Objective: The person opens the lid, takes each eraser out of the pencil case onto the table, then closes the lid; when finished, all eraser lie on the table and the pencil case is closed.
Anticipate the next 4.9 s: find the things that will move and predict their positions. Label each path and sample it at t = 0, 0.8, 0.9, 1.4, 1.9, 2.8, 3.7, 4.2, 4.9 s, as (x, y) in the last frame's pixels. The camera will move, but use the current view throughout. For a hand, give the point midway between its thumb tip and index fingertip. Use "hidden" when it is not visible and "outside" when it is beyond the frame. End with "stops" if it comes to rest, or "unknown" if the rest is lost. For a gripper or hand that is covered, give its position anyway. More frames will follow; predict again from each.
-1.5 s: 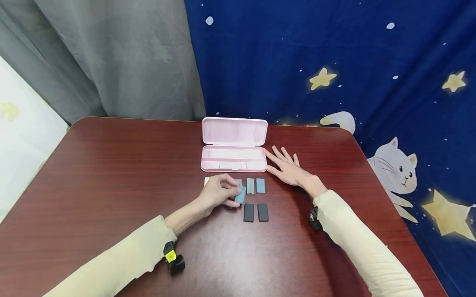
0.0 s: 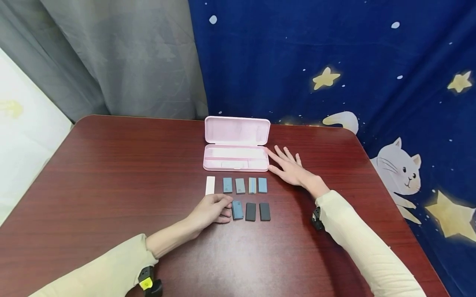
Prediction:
long white eraser: (236, 164) (236, 164) (236, 164) (236, 164) (236, 164) (239, 164) (226, 153) (227, 160) (228, 171)
left hand: (228, 202) (223, 188) (223, 181) (226, 155) (231, 162) (231, 161) (226, 146) (224, 154) (225, 164)

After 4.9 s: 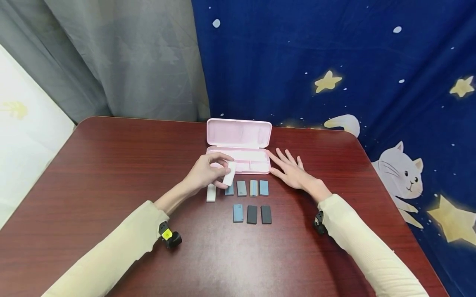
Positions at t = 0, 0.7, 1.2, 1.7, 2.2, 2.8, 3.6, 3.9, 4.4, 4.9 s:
long white eraser: (230, 173) (224, 212) (224, 215) (224, 216) stops
left hand: (227, 167) (220, 204) (221, 210) (222, 210) (219, 211) (218, 208) (206, 157) (205, 155) (204, 156) (205, 145)

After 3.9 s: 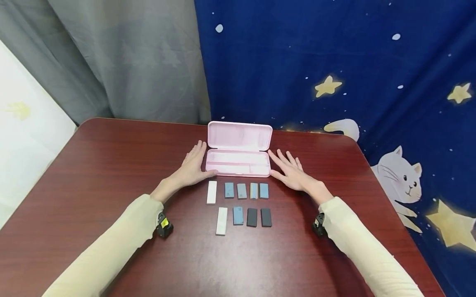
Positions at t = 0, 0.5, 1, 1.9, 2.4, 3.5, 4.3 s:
pink pencil case with hinged lid: (239, 149) (239, 149) (239, 149) (239, 159) stops
left hand: (206, 157) (205, 158) (206, 147) (212, 153) (216, 155) (229, 152) unknown
right hand: (266, 162) (268, 157) (267, 150) (260, 156) (252, 156) (241, 153) (240, 154)

